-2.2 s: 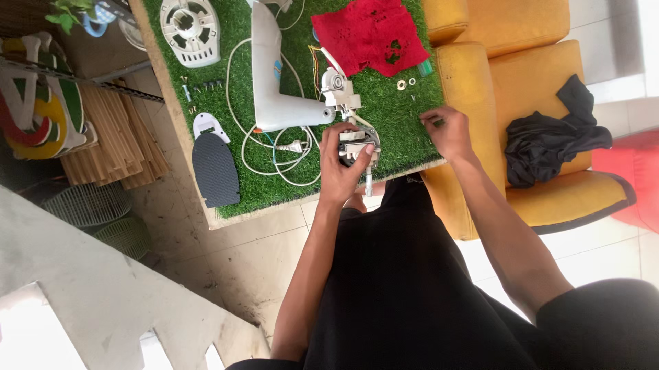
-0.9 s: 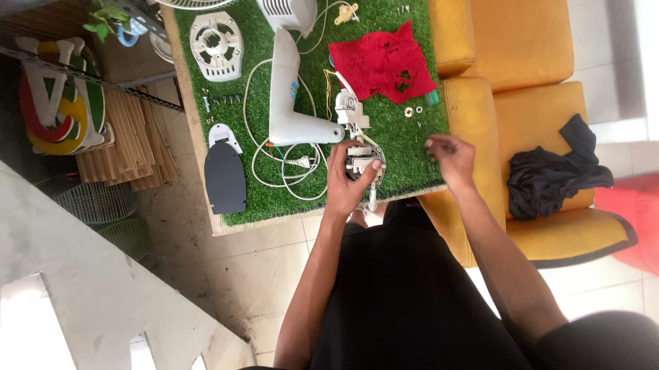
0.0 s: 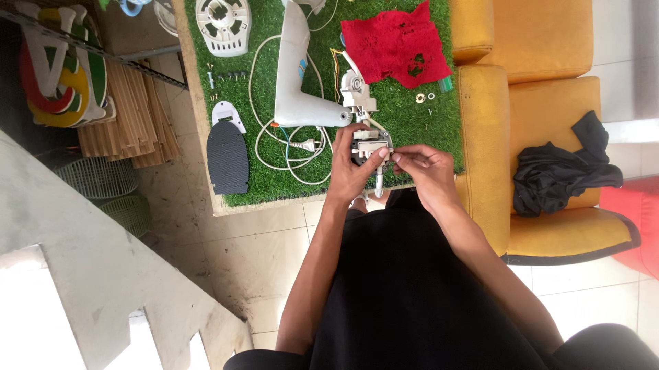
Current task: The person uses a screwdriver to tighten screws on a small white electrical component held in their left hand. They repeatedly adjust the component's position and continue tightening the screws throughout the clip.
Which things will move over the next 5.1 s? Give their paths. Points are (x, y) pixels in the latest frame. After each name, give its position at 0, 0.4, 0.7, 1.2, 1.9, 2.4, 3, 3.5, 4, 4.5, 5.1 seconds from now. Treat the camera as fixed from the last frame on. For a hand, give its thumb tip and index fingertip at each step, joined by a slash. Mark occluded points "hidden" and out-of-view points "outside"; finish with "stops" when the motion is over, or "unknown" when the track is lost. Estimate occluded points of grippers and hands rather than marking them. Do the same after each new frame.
small metal screw: (391, 153) (391, 149) (390, 149) (391, 147) (390, 151) (391, 148) (439, 137) hidden hidden hidden hidden
small metal screw: hidden hidden hidden hidden hidden hidden hidden hidden (415, 0) (408, 55) (396, 149)
left hand: (387, 151)/(369, 130) (380, 147)/(367, 127) (382, 146)/(367, 128) (383, 146)/(367, 128) (382, 148)/(367, 130) (382, 148)/(368, 128) (378, 147)/(368, 129) (378, 148)/(367, 129) (376, 156)/(362, 139) (374, 143)/(359, 125) (387, 147)/(371, 130)
right hand: (396, 158)/(395, 150) (395, 153)/(393, 149) (394, 154)/(391, 150) (390, 155)/(393, 149) (391, 157)/(395, 151) (390, 158)/(394, 151) (439, 140)/(440, 134) (443, 128)/(439, 123) outside outside (404, 155)/(400, 148)

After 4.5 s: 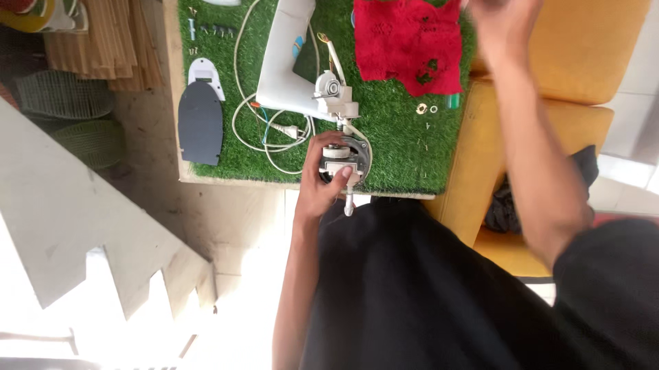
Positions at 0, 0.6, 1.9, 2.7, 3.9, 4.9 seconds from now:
white fan motor assembly: (344, 163) (353, 172) (352, 181) stops
green-handled screwdriver: (453, 101) (453, 101) (453, 101) (500, 103) (421, 238) (406, 242)
small metal screw: (425, 69) (378, 176) (373, 191) (373, 186) (374, 192) (376, 191)
left hand: (352, 172)/(343, 144) (366, 178)/(355, 153) (365, 189)/(356, 162) (364, 185)/(356, 159) (364, 188)/(357, 162) (369, 188)/(360, 163)
right hand: outside (385, 185)/(384, 175) (390, 186)/(388, 182) (511, 113)/(519, 116) (431, 254)/(455, 230) (398, 243)/(416, 227)

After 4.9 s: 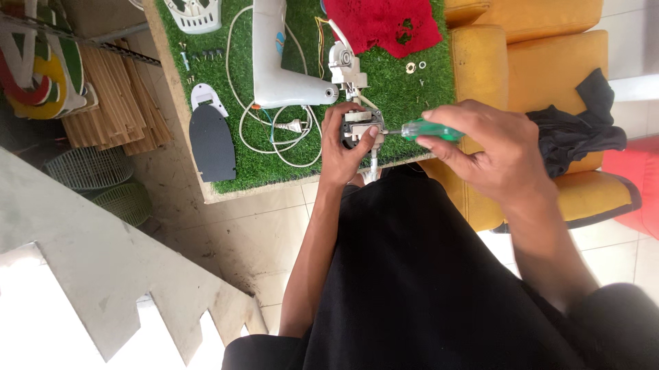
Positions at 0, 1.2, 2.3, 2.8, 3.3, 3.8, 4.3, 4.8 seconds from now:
white fan motor assembly: (362, 128) (360, 117) (362, 115) (365, 114) (361, 112) stops
green-handled screwdriver: (424, 131) (401, 154) (432, 137) (452, 144) (433, 132) (424, 135) (412, 131) (395, 137)
left hand: (376, 130)/(361, 111) (375, 119)/(356, 97) (377, 113)/(358, 94) stops
right hand: (418, 138)/(429, 110) (411, 154)/(409, 132) (414, 138)/(408, 118) (439, 131)/(426, 121) (414, 135)/(408, 108) (417, 135)/(395, 110) (407, 137)/(396, 113) (400, 135)/(383, 116)

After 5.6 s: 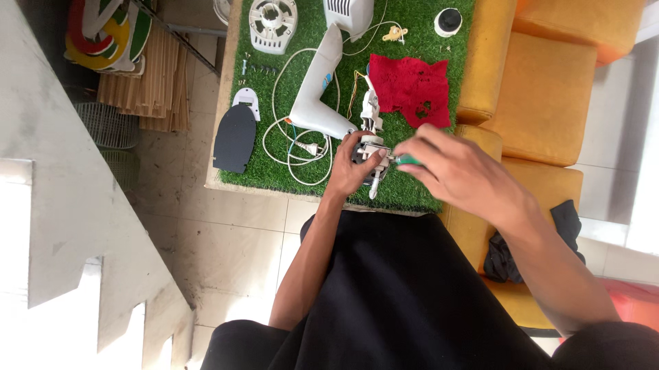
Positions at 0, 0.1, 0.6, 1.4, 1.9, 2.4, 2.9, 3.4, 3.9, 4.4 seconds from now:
green-handled screwdriver: (407, 159) (409, 157) (407, 163) (421, 162) (411, 168) (411, 168) (411, 168) (411, 168) (411, 168) (419, 171)
right hand: (396, 175)/(395, 156) (398, 165)/(405, 144) (409, 177)/(395, 159) (449, 174)/(442, 146) (494, 309)/(499, 330) (491, 284)/(489, 294) (486, 279)/(483, 280) (472, 284)/(463, 277) (424, 174)/(419, 152) (418, 181)/(417, 168)

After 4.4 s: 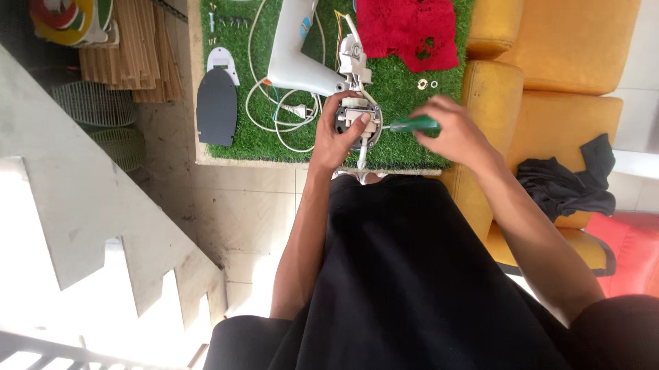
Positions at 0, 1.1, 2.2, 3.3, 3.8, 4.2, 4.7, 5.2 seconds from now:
green-handled screwdriver: (412, 124) (417, 138) (377, 144) (376, 149) (373, 150) (375, 149) (367, 152) (367, 144)
left hand: (368, 117)/(359, 96) (373, 121)/(364, 100) (376, 129)/(372, 105) stops
right hand: (412, 136)/(410, 121) (414, 147)/(430, 129) (381, 140)/(389, 128) (382, 156)/(376, 118) (379, 142)/(392, 131) (380, 145)/(396, 132) (381, 164)/(372, 138) (381, 143)/(397, 123)

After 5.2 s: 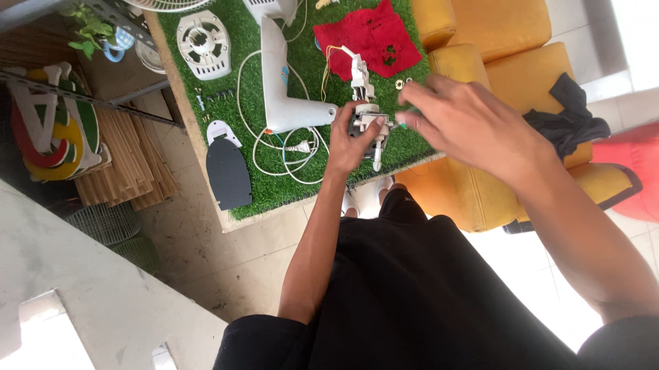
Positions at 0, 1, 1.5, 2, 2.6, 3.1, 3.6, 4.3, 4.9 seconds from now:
white fan motor assembly: (370, 124) (367, 126) (363, 125) (365, 127) (350, 125) (363, 130) (367, 133) (374, 131) (374, 133)
green-handled screwdriver: (401, 121) (416, 121) (493, 57) (493, 57) (493, 57) (493, 57) (479, 87) (518, 64) (498, 83)
left hand: (381, 122)/(369, 107) (379, 122)/(367, 108) (371, 119)/(362, 106) (375, 121)/(365, 108) (358, 123)/(348, 109) (373, 124)/(362, 109) (378, 130)/(365, 114) (387, 131)/(373, 113) (387, 133)/(373, 116)
right hand: (408, 119)/(414, 99) (411, 140)/(401, 93) (538, 318)/(586, 248) (568, 281)/(618, 236) (560, 207)/(591, 182) (531, 29)/(535, 36) (469, 92)/(471, 109) (465, 131)/(487, 105) (444, 132)/(465, 108)

